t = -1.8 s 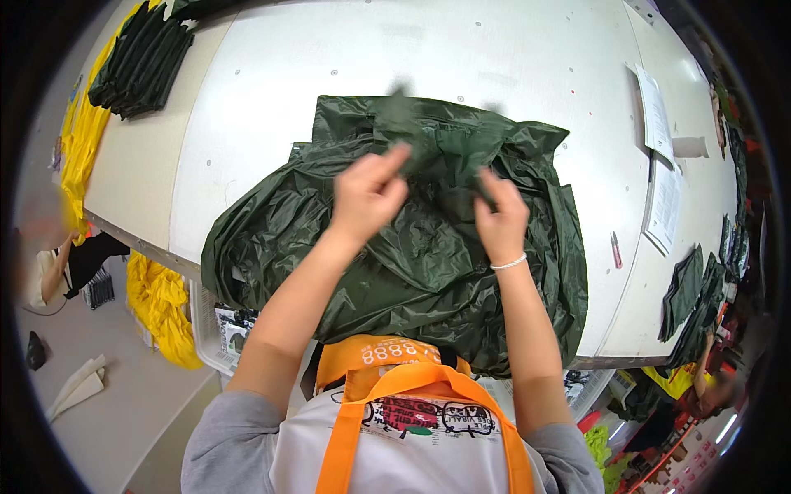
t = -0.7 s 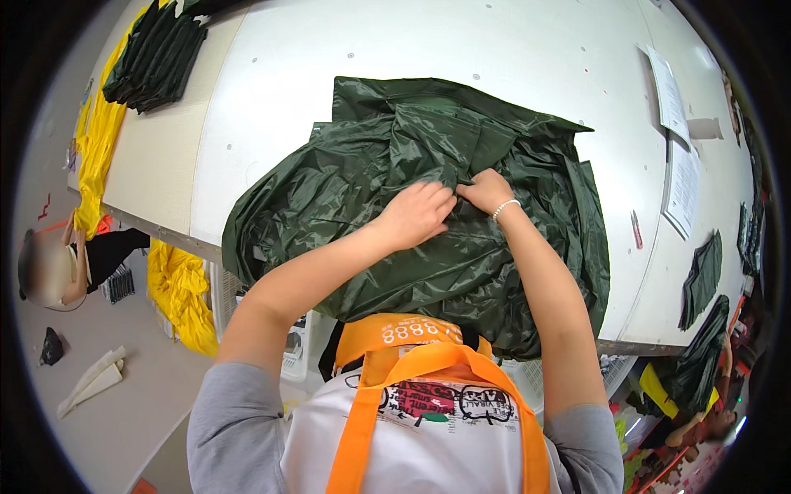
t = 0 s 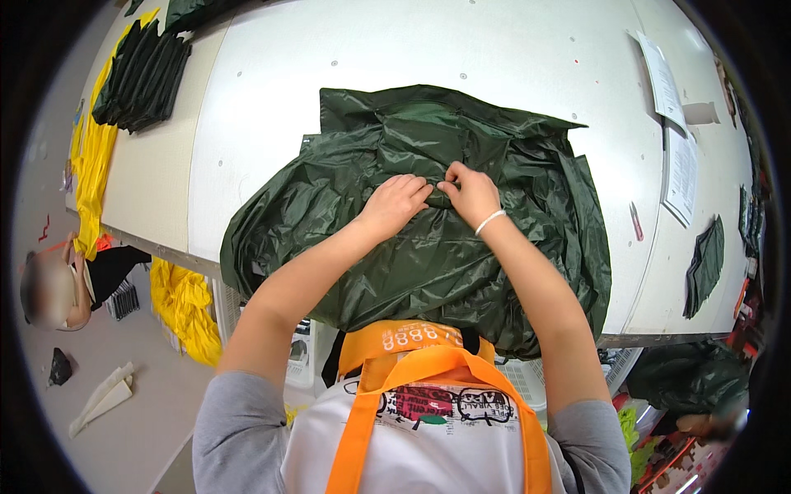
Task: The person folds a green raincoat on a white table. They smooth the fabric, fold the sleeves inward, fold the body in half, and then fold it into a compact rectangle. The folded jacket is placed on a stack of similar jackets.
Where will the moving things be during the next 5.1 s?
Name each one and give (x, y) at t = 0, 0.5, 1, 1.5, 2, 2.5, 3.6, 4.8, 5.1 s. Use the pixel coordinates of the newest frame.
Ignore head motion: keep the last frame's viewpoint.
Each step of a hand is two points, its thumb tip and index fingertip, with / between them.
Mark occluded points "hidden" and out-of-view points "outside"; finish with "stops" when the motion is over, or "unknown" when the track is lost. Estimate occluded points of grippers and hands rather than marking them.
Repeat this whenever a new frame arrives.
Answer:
dark green raincoat: (423, 222) (427, 216) (429, 213) (429, 209) (434, 206) (427, 203) (436, 219) (488, 209) (491, 204)
left hand: (424, 206)/(430, 190) (425, 187)/(431, 171) (433, 167)/(438, 149) (423, 122)/(412, 118) (409, 90)/(405, 86) (406, 97)/(396, 90) (467, 158)/(472, 118) (511, 114)/(494, 117) (508, 102)/(499, 112)
right hand: (442, 189)/(452, 184) (441, 171)/(445, 165) (445, 141)/(446, 142) (445, 121)/(447, 116) (435, 136)/(441, 119) (433, 117)/(442, 123) (479, 135)/(489, 126) (516, 119)/(514, 116) (519, 111)/(518, 108)

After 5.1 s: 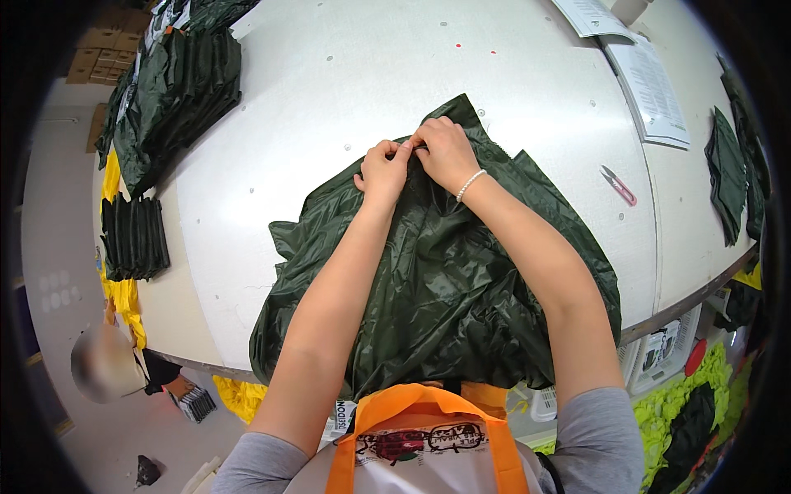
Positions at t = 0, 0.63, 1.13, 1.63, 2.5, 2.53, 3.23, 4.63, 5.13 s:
dark green raincoat: (435, 257) (423, 261) (431, 266) (449, 264) (431, 257) (431, 257) (395, 297) (349, 352) (340, 357)
pink thread snips: (619, 185) (619, 185) (619, 185) (610, 177) (448, 154) (448, 154) (290, 230) (283, 282) (262, 297)
left hand: (407, 143)/(407, 156) (376, 159)/(373, 165) (316, 203)/(302, 193) (436, 167)/(434, 162) (424, 146)/(418, 147) (421, 144)/(416, 146) (310, 355)/(305, 359) (298, 298)/(306, 301) (283, 297)/(294, 301)
right hand: (419, 148)/(417, 145) (431, 140)/(431, 137) (550, 131)/(551, 116) (602, 180)/(609, 171) (443, 159)/(451, 151) (442, 160)/(451, 152) (296, 227)/(297, 214) (297, 282)/(295, 275) (285, 280)/(273, 279)

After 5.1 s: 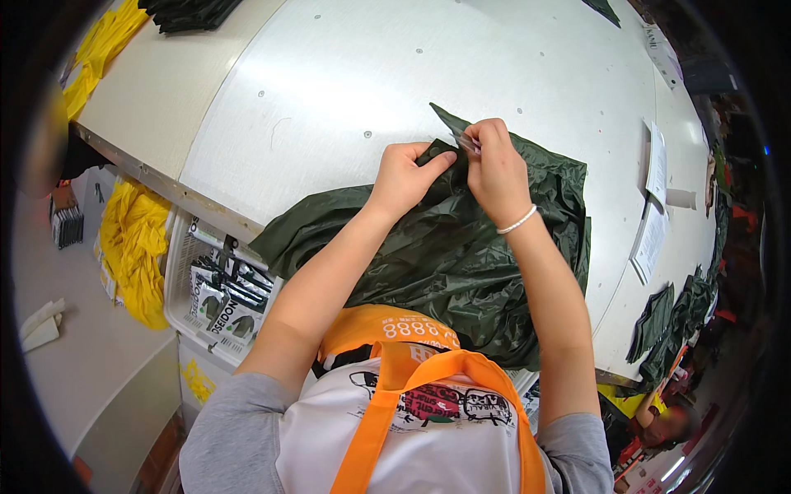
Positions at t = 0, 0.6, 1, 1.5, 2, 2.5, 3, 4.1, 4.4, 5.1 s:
pink thread snips: (468, 142) (481, 161) (466, 156) (463, 159) (461, 162) (473, 156) (448, 157) (476, 147) (459, 135) (457, 145)
left hand: (452, 157)/(445, 167) (443, 153)/(447, 157) (442, 152)/(446, 155) (438, 155)/(431, 152) (430, 167)/(433, 158) (433, 163)/(429, 158) (432, 159)/(427, 153) (422, 155)/(423, 149) (428, 159)/(426, 151) (428, 149)/(418, 137)
right hand: (474, 148)/(473, 138) (473, 161)/(480, 152) (462, 162)/(470, 157) (459, 166)/(465, 159) (459, 166)/(466, 158) (464, 166)/(470, 154) (449, 164)/(460, 152) (459, 151)/(464, 143) (445, 142)/(448, 137) (452, 153)/(458, 140)

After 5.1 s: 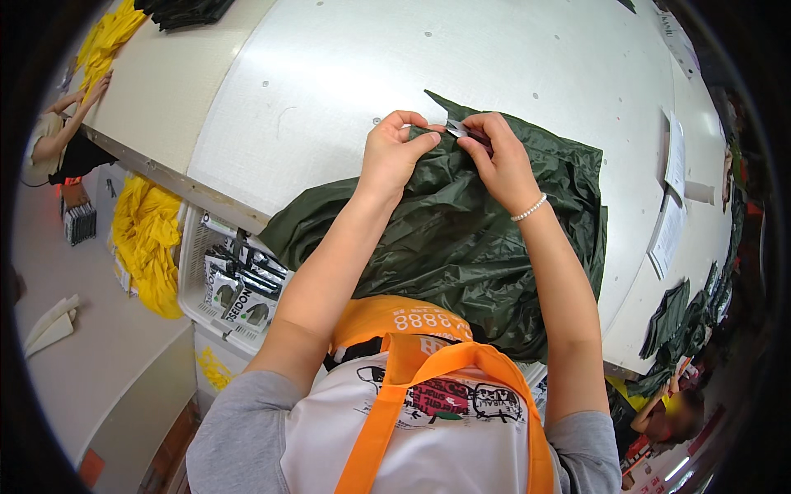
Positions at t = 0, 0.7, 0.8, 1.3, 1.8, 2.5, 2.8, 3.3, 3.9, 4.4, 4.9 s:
dark green raincoat: (460, 237) (457, 237) (457, 237) (456, 236) (515, 225) (526, 234) (505, 228) (478, 221) (458, 223) (436, 219) (436, 219)
pink thread snips: (466, 132) (465, 145) (470, 143) (474, 140) (618, 220) (623, 229) (628, 213) (634, 205) (631, 214) (635, 252) (636, 279)
left hand: (436, 136)/(426, 124) (435, 131)/(425, 117) (435, 130)/(426, 116) (431, 128)/(423, 116) (465, 134)/(459, 104) (593, 176)/(606, 173) (593, 178)/(606, 177) (600, 189)/(607, 186) (602, 191)/(611, 190) (479, 145)/(472, 124) (466, 238)/(455, 218)
right hand: (462, 141)/(468, 127) (462, 153)/(468, 140) (466, 151)/(471, 138) (469, 147)/(476, 134) (605, 211)/(605, 210) (607, 213)/(613, 205) (605, 200)/(608, 193) (618, 199)/(608, 200) (611, 203)/(607, 206) (629, 252)/(632, 250) (588, 263)/(594, 253)

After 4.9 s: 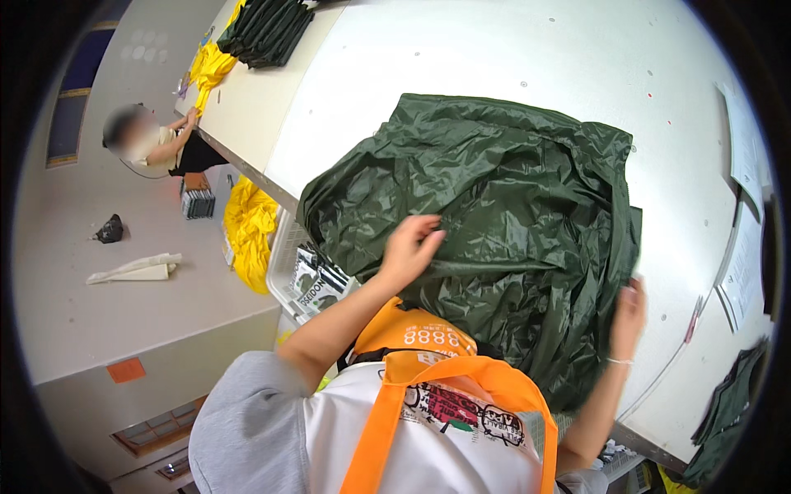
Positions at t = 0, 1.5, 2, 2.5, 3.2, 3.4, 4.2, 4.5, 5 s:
dark green raincoat: (482, 235) outside (441, 402) (389, 107) (507, 167) (522, 161) (521, 167) stops
left hand: (441, 233)/(434, 214) (288, 438)/(282, 437) unknown
right hand: (626, 290)/(640, 279) outside unknown

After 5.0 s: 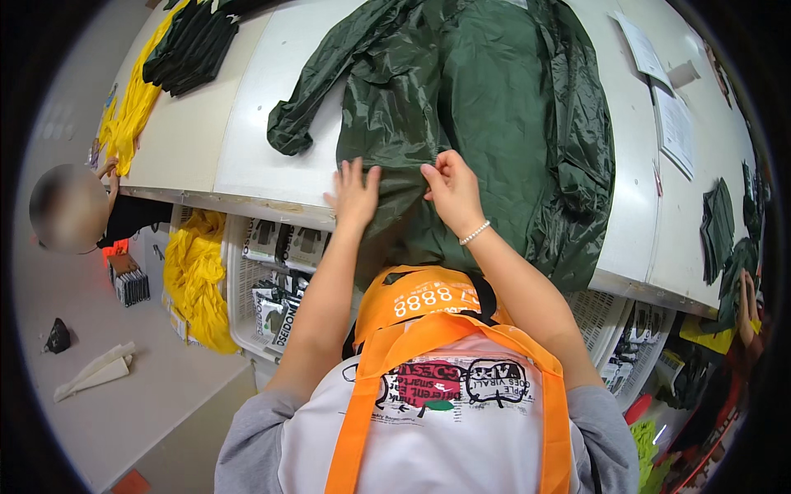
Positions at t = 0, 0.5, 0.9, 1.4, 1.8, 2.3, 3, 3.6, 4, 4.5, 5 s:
dark green raincoat: (470, 123) (480, 126) (481, 133) (487, 128) (479, 127) (477, 134) (476, 135) (473, 143) (458, 152) (465, 147) (485, 141)
left hand: (376, 172)/(359, 162) (419, 184)/(426, 189) (414, 197)/(415, 199) (420, 190)/(426, 191) (475, 188)/(480, 195) (481, 196)/(479, 203) (466, 209)/(468, 214) (447, 257)/(451, 269) (442, 317)/(428, 318) (332, 215)/(330, 234) (295, 136)/(285, 140)
right hand: (423, 167)/(431, 172) (434, 182)/(435, 185) (589, 196)/(586, 190) (564, 191)/(572, 195) (472, 207)/(478, 207) (472, 227)/(470, 229) (477, 220)/(478, 223) (497, 149)/(497, 143) (527, 16)/(528, 14) (523, 222)/(526, 228) (609, 208)/(617, 204)

